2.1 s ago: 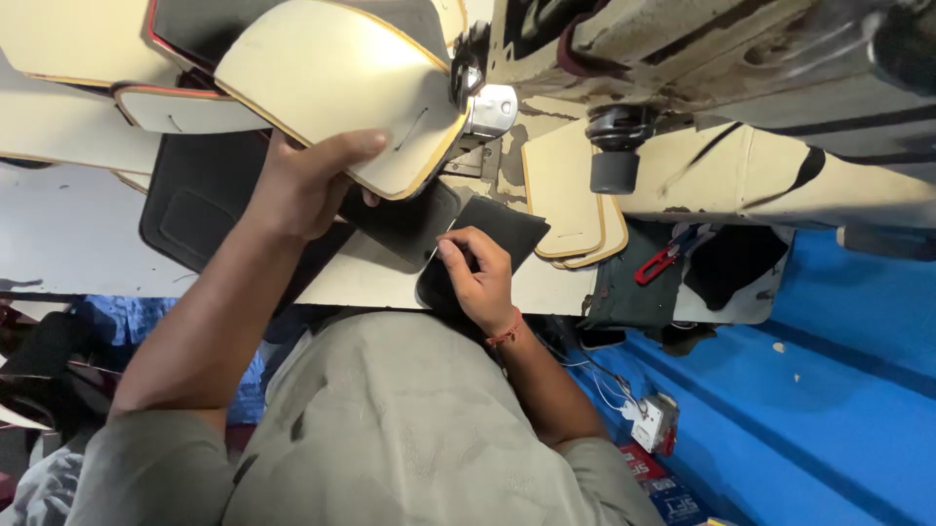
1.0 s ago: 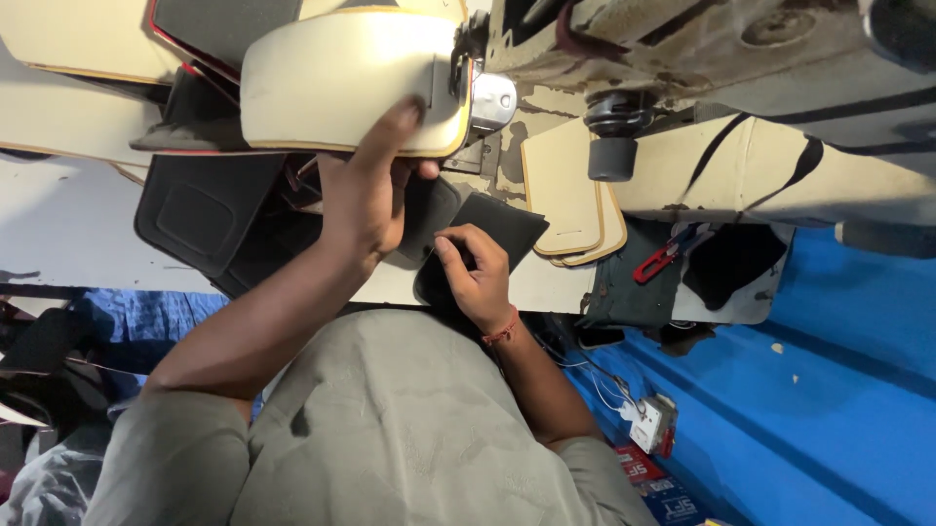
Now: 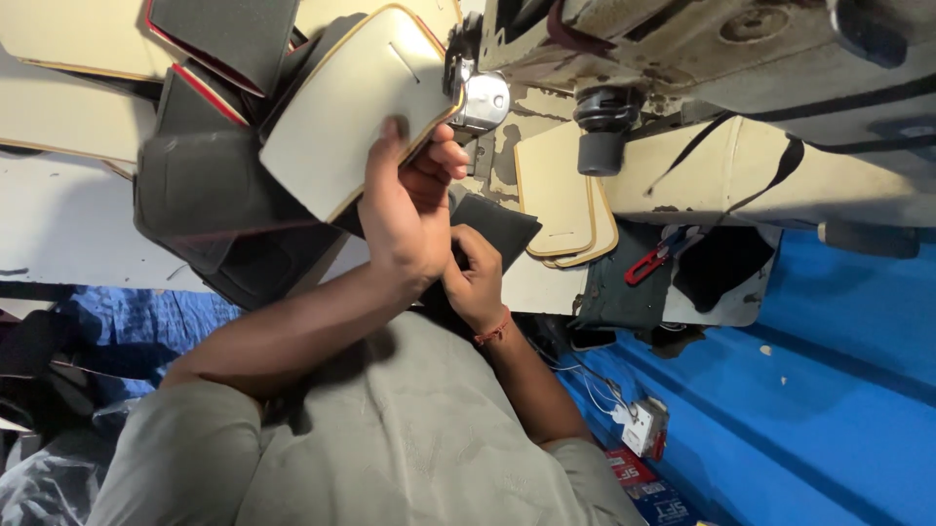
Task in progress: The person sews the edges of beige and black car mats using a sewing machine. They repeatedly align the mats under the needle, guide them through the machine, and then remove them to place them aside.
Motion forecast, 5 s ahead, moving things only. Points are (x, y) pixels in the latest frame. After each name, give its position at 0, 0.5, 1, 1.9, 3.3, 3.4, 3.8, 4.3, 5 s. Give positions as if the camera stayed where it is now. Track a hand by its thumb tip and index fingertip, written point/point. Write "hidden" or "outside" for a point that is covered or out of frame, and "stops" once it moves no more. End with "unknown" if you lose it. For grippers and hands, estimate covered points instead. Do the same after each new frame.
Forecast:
beige mat panel with yellow edging: (360, 111) (361, 129) (354, 108) (399, 140) (390, 94) (389, 96) (388, 87) (385, 87) (393, 95)
black mat panel: (494, 237) (494, 237) (494, 237) (494, 237) (494, 237) (494, 237) (487, 268) (473, 257) (401, 247)
left hand: (383, 125)/(435, 135) (404, 153)/(453, 162) (509, 301)/(522, 277) (394, 158)/(377, 98) (441, 316)/(453, 304) (450, 325)/(465, 311) (479, 290)/(499, 274) (469, 276)/(475, 206) (394, 255)/(378, 186)
right hand: (441, 248)/(441, 240) (435, 254)/(438, 222) (442, 255)/(441, 234) (455, 225)/(431, 205) (446, 192)/(424, 196) (445, 193)/(426, 203) (444, 176)/(432, 190) (443, 165)/(436, 185) (448, 167)/(440, 188)

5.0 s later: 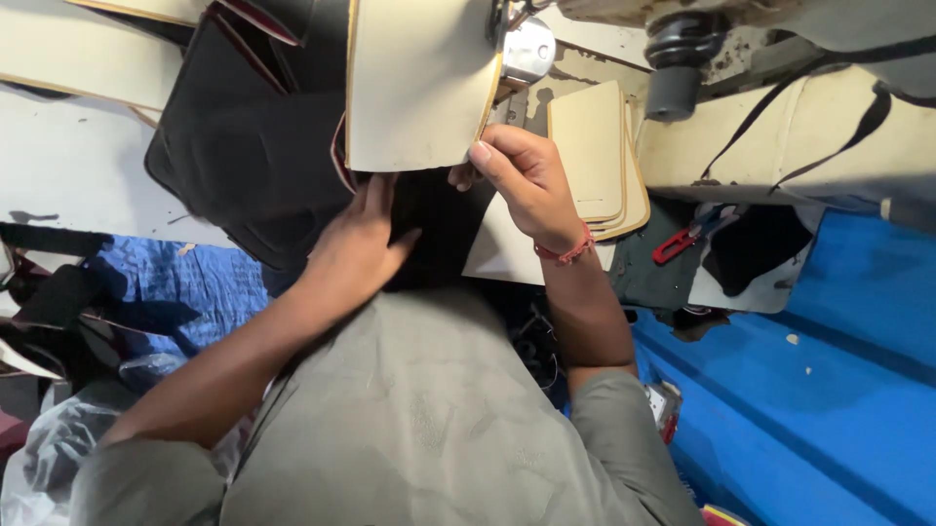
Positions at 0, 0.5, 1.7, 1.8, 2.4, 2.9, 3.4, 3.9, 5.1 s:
beige mat panel with yellow edging: (424, 70) (428, 74) (427, 78) (429, 78) (422, 75) (414, 48) (413, 26) (420, 9) (406, 45)
beige mat panel with yellow edging: (586, 152) (586, 152) (586, 152) (586, 152) (586, 152) (586, 152) (586, 152) (586, 152) (563, 144)
black mat panel: (424, 234) (433, 237) (414, 243) (407, 232) (407, 232) (407, 232) (407, 232) (407, 232) (400, 193)
dark gray sewing machine lever: (911, 213) (911, 213) (911, 213) (911, 213) (911, 213) (911, 213) (911, 213) (884, 228) hidden
left hand: (415, 240)/(400, 167) (390, 199)/(312, 153) (390, 270)/(399, 212) (395, 276)/(411, 217) (430, 171)/(380, 68) (426, 120)/(387, 24) (422, 80)/outside (434, 37)/outside (428, 232)/(429, 160)
right hand: (478, 150)/(467, 172) (487, 168)/(463, 177) (483, 160)/(466, 177) (485, 162)/(465, 176) (493, 165)/(472, 183) (488, 133)/(462, 149) (609, 175)/(598, 166) (805, 213)/(866, 212) (554, 182)/(620, 135)

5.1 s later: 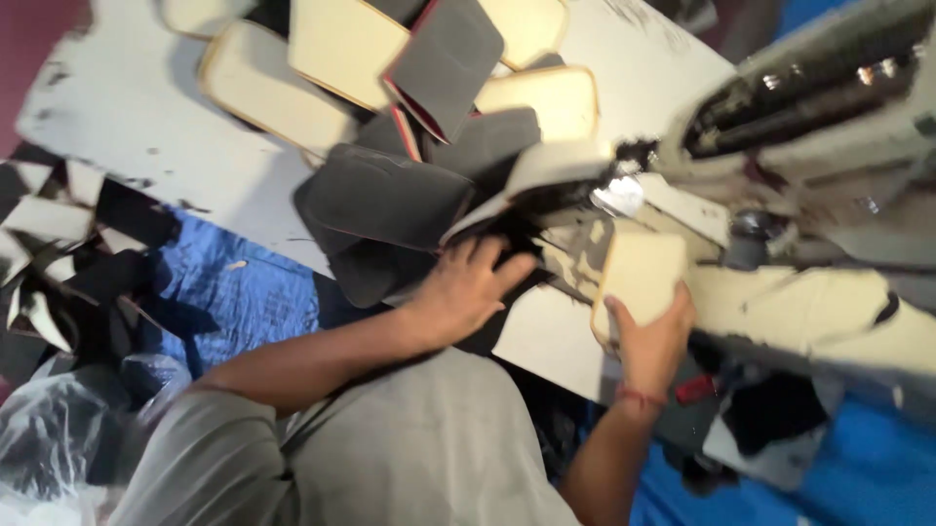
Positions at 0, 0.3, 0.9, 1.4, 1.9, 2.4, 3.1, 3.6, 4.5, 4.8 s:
beige mat panel with yellow edging: (641, 278) (607, 296) (550, 301) (543, 298) (535, 294) (528, 278) (524, 261) (529, 256) (531, 247) (530, 246)
black mat panel: (505, 278) (511, 302) (480, 327) hidden hidden hidden hidden hidden hidden hidden
dark gray sewing machine lever: hidden hidden hidden outside outside outside outside (910, 439) outside outside
left hand: (499, 311)/(522, 255) (509, 311)/(524, 244) (516, 278)/(540, 245) (502, 248)/(532, 243) (513, 269)/(527, 250) (516, 255)/(524, 233) (520, 229)/(527, 203) (528, 223)/(533, 196) (518, 232)/(524, 204) (517, 246)/(520, 213)
right hand: (613, 301)/(680, 281) (631, 311)/(651, 291) (571, 341)/(582, 333) (548, 338)/(563, 315) (545, 337)/(571, 315) (566, 308)/(559, 293) (640, 318)/(646, 313) (812, 382)/(873, 406) (540, 314)/(529, 296) (532, 326)/(519, 309)

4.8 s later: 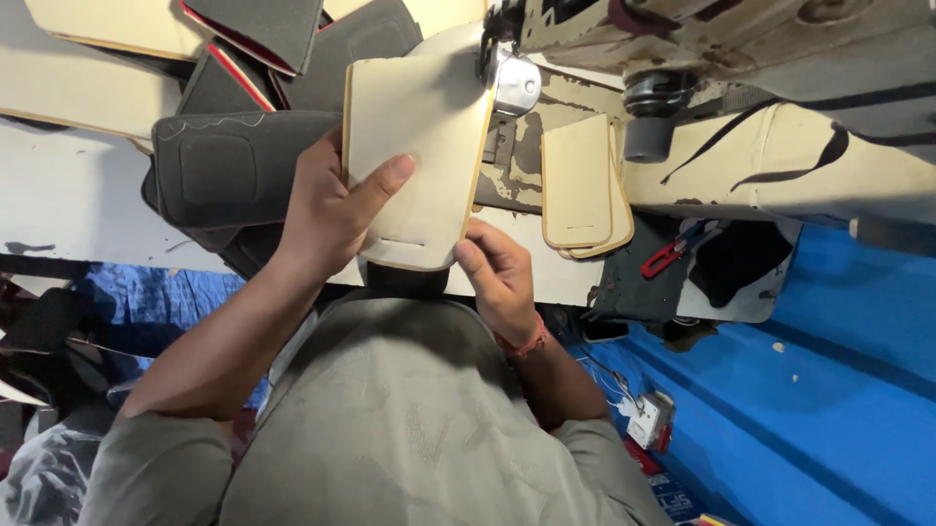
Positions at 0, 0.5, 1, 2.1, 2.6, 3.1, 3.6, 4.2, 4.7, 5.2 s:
beige mat panel with yellow edging: (417, 161) (417, 153) (413, 129) (424, 58) (417, 45) (412, 38) (370, 59) (386, 92) (383, 62) (388, 53)
left hand: (407, 166)/(404, 126) (401, 151)/(407, 121) (414, 175)/(416, 130) (428, 74)/(425, 39) (420, 50)/(419, 22) (411, 28)/(411, 12) (389, 102)/(385, 66) (438, 134)/(423, 111) (442, 105)/(430, 90) (440, 72)/(444, 69)
right hand: (461, 248)/(444, 234) (462, 252)/(440, 245) (470, 232)/(447, 227) (488, 141)/(465, 157) (472, 159)/(466, 147) (431, 226)/(426, 219) (426, 234)/(423, 225) stops

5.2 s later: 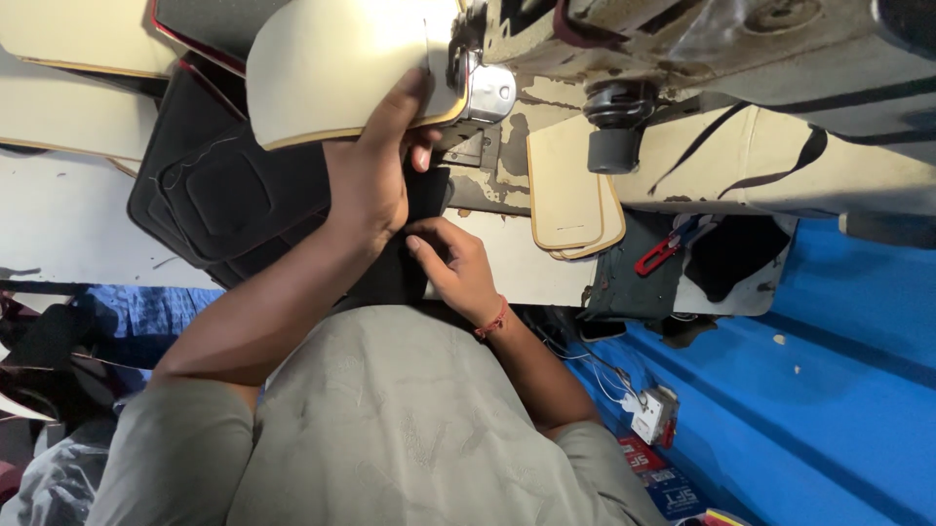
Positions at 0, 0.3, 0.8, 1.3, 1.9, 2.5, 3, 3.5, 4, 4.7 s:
beige mat panel with yellow edging: (358, 66) (363, 72) (365, 94) (365, 107) (391, 133) (399, 147) (396, 139) (402, 140) (398, 130) (403, 86)
left hand: (413, 81)/(419, 78) (395, 95)/(416, 90) (383, 123)/(447, 167) (445, 166)/(483, 181) (389, 128)/(364, 48) (392, 136)/(373, 73) (407, 188)/(354, 82) (412, 201)/(361, 105) (405, 180)/(343, 88) (411, 122)/(341, 33)
right hand: (413, 244)/(412, 235) (415, 239)/(413, 235) (421, 253)/(417, 235) (423, 255)/(418, 233) (435, 234)/(412, 207) (458, 219)/(431, 201) (461, 221)/(430, 214) (465, 219)/(453, 234) (461, 224)/(444, 233) (472, 171)/(456, 190)

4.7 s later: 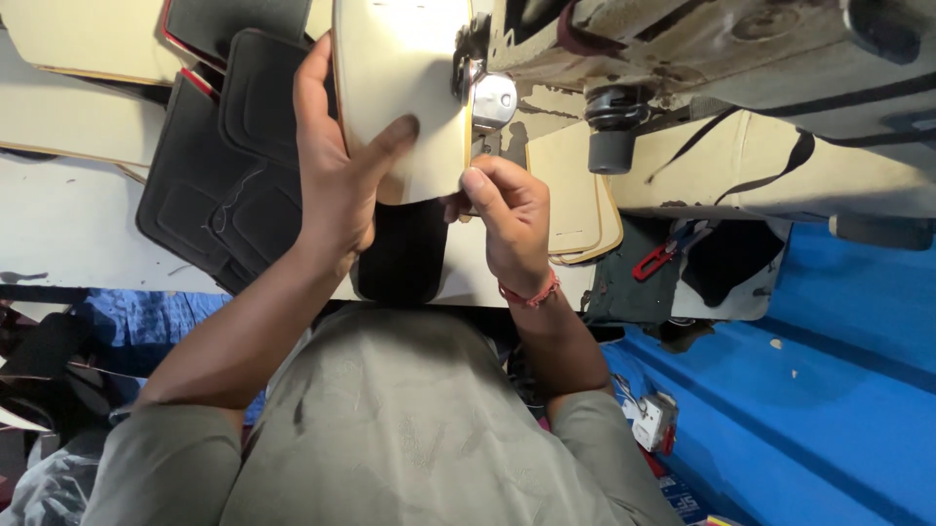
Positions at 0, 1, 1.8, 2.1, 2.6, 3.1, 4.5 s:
beige mat panel with yellow edging: (402, 91) (398, 46) (406, 47) (384, 63) stops
beige mat panel with yellow edging: (567, 190) (567, 190) (567, 190) (567, 190) (558, 189) (551, 204) (414, 228)
black mat panel: (401, 248) (401, 248) (401, 248) (401, 216) (402, 225) (417, 268) hidden
dark gray sewing machine lever: (879, 231) (880, 231) (872, 213) (860, 217) stops
left hand: (410, 127)/(340, 40) (400, 46)/outside (415, 23)/outside (410, 231)/(406, 188) (402, 238)/(383, 167) (405, 259)/(395, 242) (384, 199)/(381, 187)
right hand: (471, 174)/(455, 193) (818, 216)/(858, 204) (810, 198)/(864, 195) (658, 215)/(716, 208) (529, 217)/(580, 176) (581, 232)/(599, 189) (460, 275)/(474, 249)

